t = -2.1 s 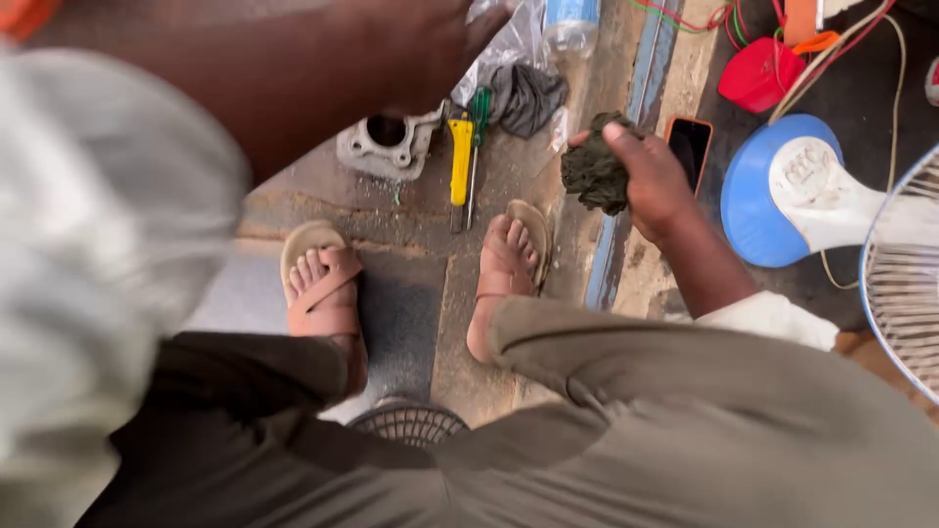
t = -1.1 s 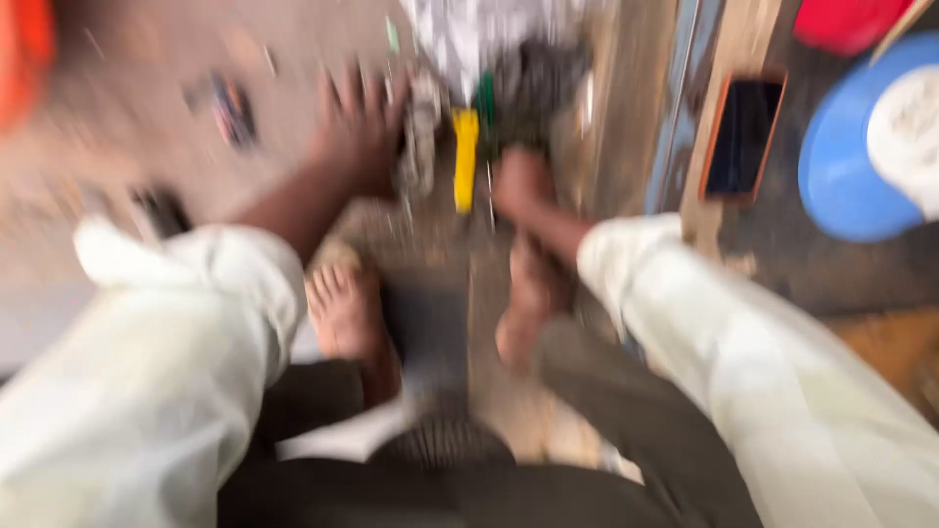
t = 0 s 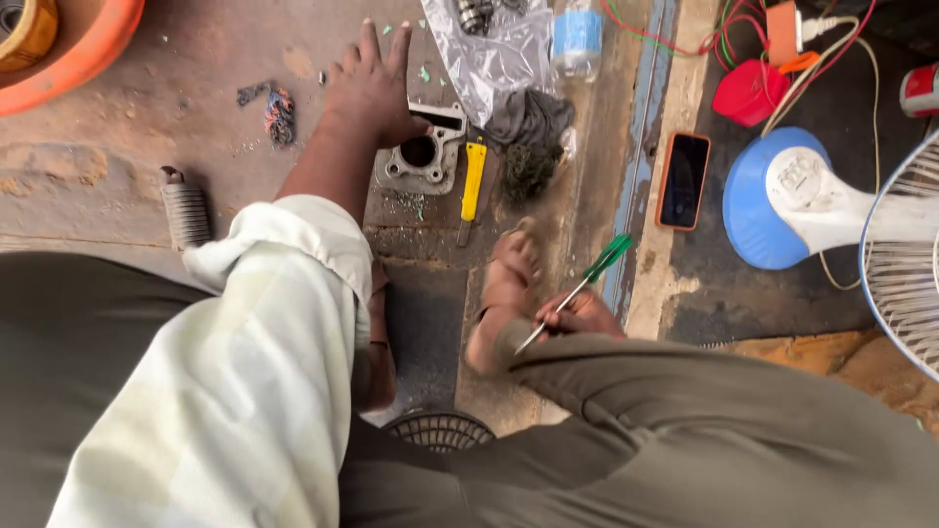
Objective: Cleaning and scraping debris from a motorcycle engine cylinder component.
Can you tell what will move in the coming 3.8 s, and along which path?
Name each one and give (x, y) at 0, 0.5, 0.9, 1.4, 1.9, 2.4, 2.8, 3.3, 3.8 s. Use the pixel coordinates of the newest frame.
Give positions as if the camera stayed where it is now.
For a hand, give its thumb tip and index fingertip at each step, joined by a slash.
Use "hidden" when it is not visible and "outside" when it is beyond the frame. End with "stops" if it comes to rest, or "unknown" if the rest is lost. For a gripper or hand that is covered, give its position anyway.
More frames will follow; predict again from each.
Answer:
green-handled screwdriver: (582, 285) (563, 160) (525, 158) (530, 130) (516, 186) (493, 168) (479, 238) (483, 199) (489, 203)
metal engine cylinder block: (420, 150) (400, 125) (397, 138) (403, 131) (406, 124) (397, 83) (408, 124) (407, 128) (408, 141)
left hand: (430, 127)/(407, 9) (417, 178)/(408, 44) (423, 172)/(411, 41) (421, 159)/(402, 35) (415, 168)/(403, 38) (411, 175)/(398, 51) (416, 166)/(401, 56) (426, 197)/(406, 85) (417, 176)/(406, 58)
right hand: (550, 309)/(542, 308) (490, 189)/(495, 183) (456, 127)/(467, 129) (458, 116)/(467, 125) (452, 131)/(462, 134) (447, 131)/(460, 127) (449, 165)/(457, 164) (454, 165)/(457, 163) (448, 150)/(454, 143)

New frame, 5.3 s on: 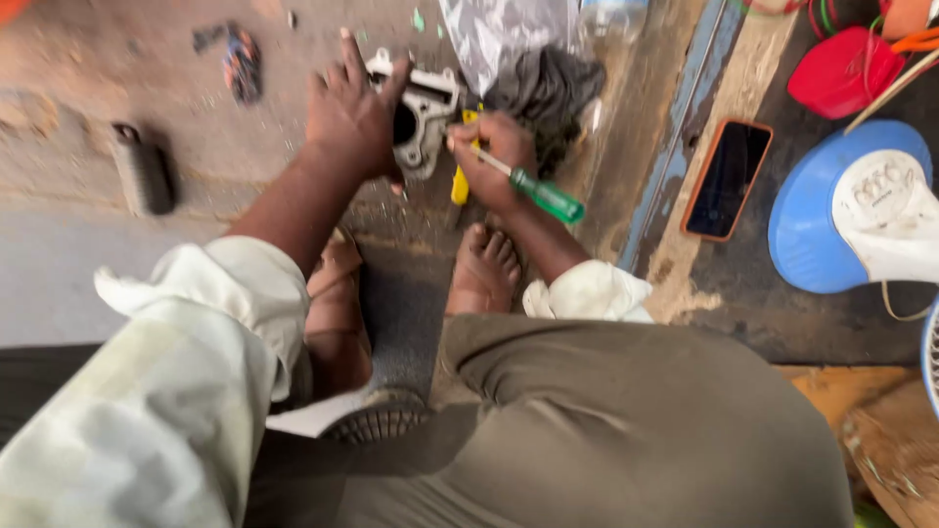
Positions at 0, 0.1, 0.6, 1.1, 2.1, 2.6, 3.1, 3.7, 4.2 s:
green-handled screwdriver: (516, 176) (528, 178) (575, 170) (575, 170) (575, 170) (575, 170) (575, 170) (565, 164) (576, 127)
blue and white table fan: (892, 227) (892, 227) (892, 227) outside outside outside outside stops
left hand: (401, 206)/(405, 67) (397, 200)/(404, 57) (393, 199)/(402, 53) (392, 200)/(393, 54) (395, 192)/(395, 44) (398, 197)/(397, 53) (402, 197)/(398, 57) (393, 196)/(398, 51) (416, 190)/(393, 37)
right hand: (448, 164)/(459, 162) (467, 159)/(482, 160) (622, 211)/(628, 227) (870, 244)/outside (880, 227)/(925, 267) (890, 222)/(933, 268) (785, 254)/(831, 280) (551, 194)/(563, 188) (513, 145)/(527, 135)

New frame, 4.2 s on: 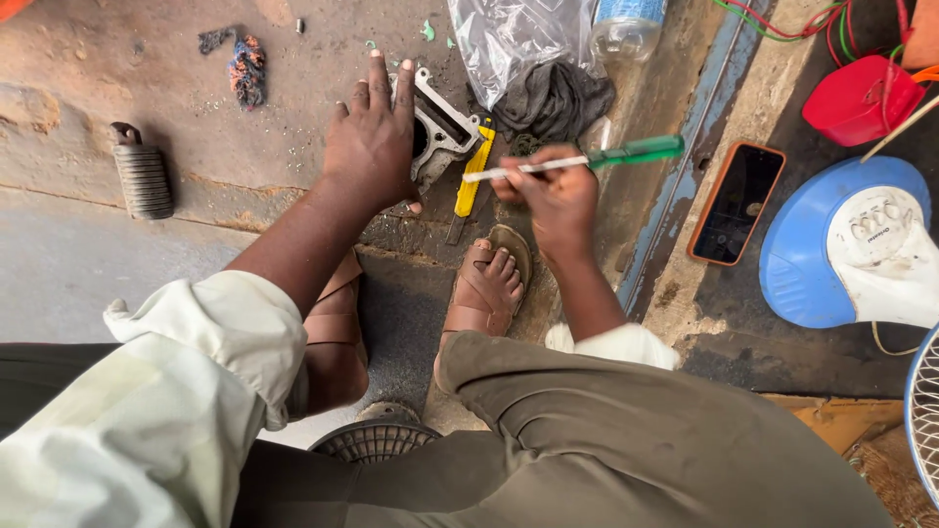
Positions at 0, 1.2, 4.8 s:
green-handled screwdriver: (584, 160) (527, 178) (515, 247)
metal engine cylinder block: (421, 135) (429, 126) (417, 178)
orange and white socket box: (923, 32) (923, 32) outside
right hand: (518, 170)/(533, 162) (478, 154)/(491, 154) outside

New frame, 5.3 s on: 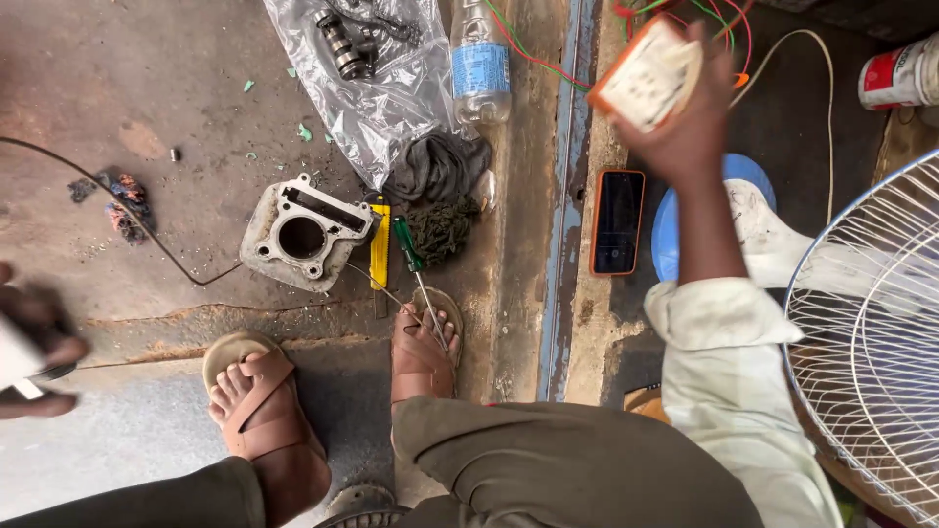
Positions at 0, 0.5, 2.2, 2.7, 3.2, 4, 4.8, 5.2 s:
orange and white socket box: (646, 76) (608, 108) (608, 108) (610, 113) (613, 129) stops
white charger adapter: hidden hidden (631, 98) (616, 110) (628, 127) stops
white charging cable: hidden hidden (363, 206) (322, 189) (338, 183) (401, 155) (396, 188) (397, 189)
red speaker with orange strap: (681, 122) (681, 122) (681, 122) (681, 122) (681, 122) (680, 263) (632, 272) (630, 274)
right hand: (627, 116)/(697, 41) (573, 161)/(681, 104) (639, 106)/(663, 71) (629, 128)/(654, 102) (699, 183)/(737, 104) (660, 301)/(749, 223) (584, 327)/(663, 237) (581, 325)/(656, 247)

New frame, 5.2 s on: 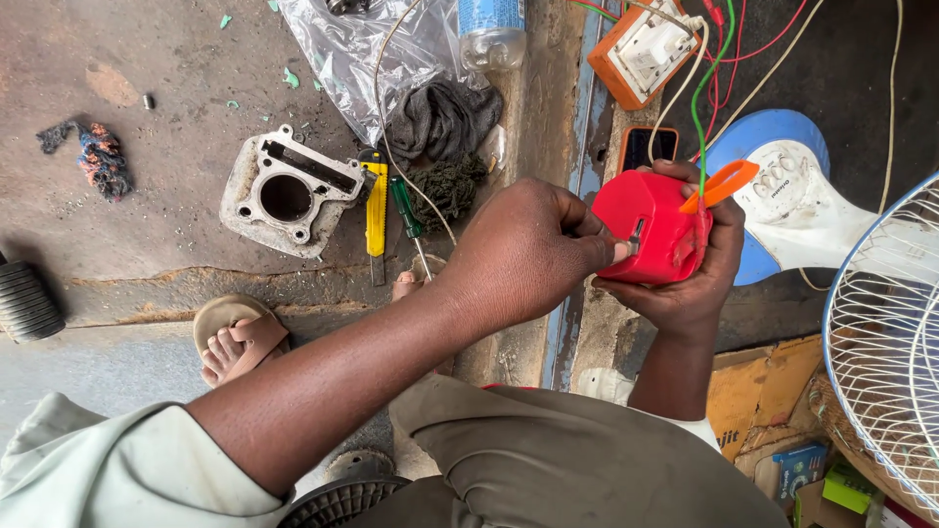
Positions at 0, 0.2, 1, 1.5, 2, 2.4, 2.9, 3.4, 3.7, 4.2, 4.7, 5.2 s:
green-handled screwdriver: (417, 239) (417, 239) (417, 239) (417, 239) (417, 239) (417, 239) (427, 243) (437, 206) (443, 190) (427, 230) (443, 220) (411, 269)
metal engine cylinder block: (291, 194) (291, 194) (291, 194) (291, 194) (291, 194) (291, 194) (291, 194) (301, 187) (310, 192) (304, 188) (305, 181) (305, 171)
white charging cable: (381, 125) (379, 120) (397, 42) outside stops
red speaker with orange strap: (651, 227) (645, 229) (744, 126) (845, 9) (826, 4) (735, 41) stops
left hand: (620, 249)/(586, 257) (611, 257)/(583, 258) (590, 223)/(549, 154) (246, 391)/(246, 309) (217, 405)/(209, 325) (229, 380)/(219, 304) (309, 275)/(265, 130) (340, 249)/(248, 122) (339, 264)/(278, 123) (340, 261)/(285, 121) (346, 241)/(280, 103) (348, 237)/(276, 98)
right hand: (593, 287)/(688, 198) (594, 291)/(680, 200) (700, 153)/(802, 89) outside (794, 44)/outside (869, 96)/(867, 72) (444, 272)/(462, 260) (435, 248)/(430, 236) (387, 203)/(403, 192) (365, 209)/(381, 212) (368, 204)/(381, 210) (352, 202)/(371, 208)

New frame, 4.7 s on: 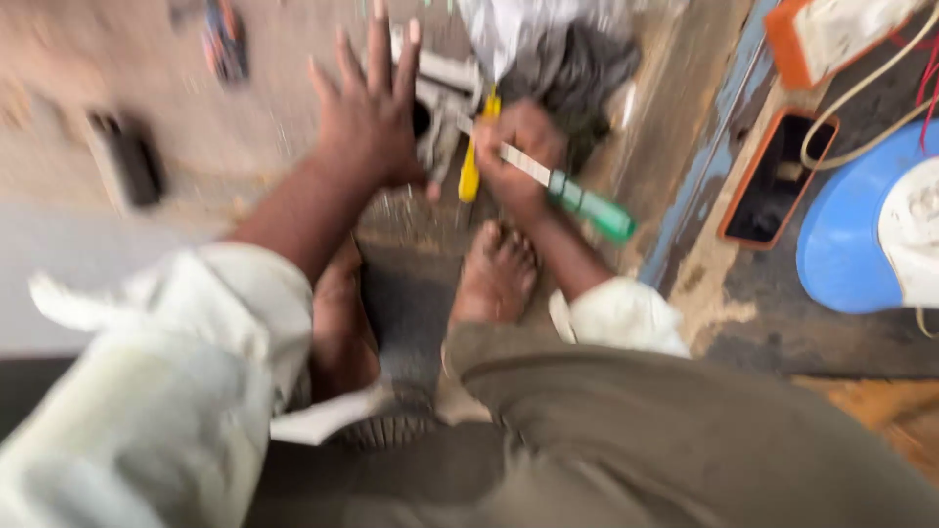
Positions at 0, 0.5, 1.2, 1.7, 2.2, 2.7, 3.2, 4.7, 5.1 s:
green-handled screwdriver: (555, 182) (524, 224) (551, 174) (551, 164) (556, 182) (561, 176) (564, 136) (915, 479) (627, 178)
metal engine cylinder block: (423, 111) (426, 100) (425, 128) (423, 108) (424, 119) (430, 121) (429, 116) (451, 153) (451, 153)
left hand: (438, 186)/(410, 24) (443, 181)/(410, 17) (439, 188)/(409, 21) (439, 198)/(408, 36) (440, 197)/(407, 33) (436, 198)/(411, 41) (440, 198)/(413, 40) (346, 161)/(431, 46) (341, 169)/(390, 56)
right hand: (469, 151)/(482, 161) (465, 145)/(483, 154) (457, 151)/(479, 156) (465, 159)/(482, 162) (464, 164)/(479, 167) (482, 119)/(496, 128) (478, 115)/(497, 116) (686, 363)/(712, 356) (525, 206)/(541, 202)

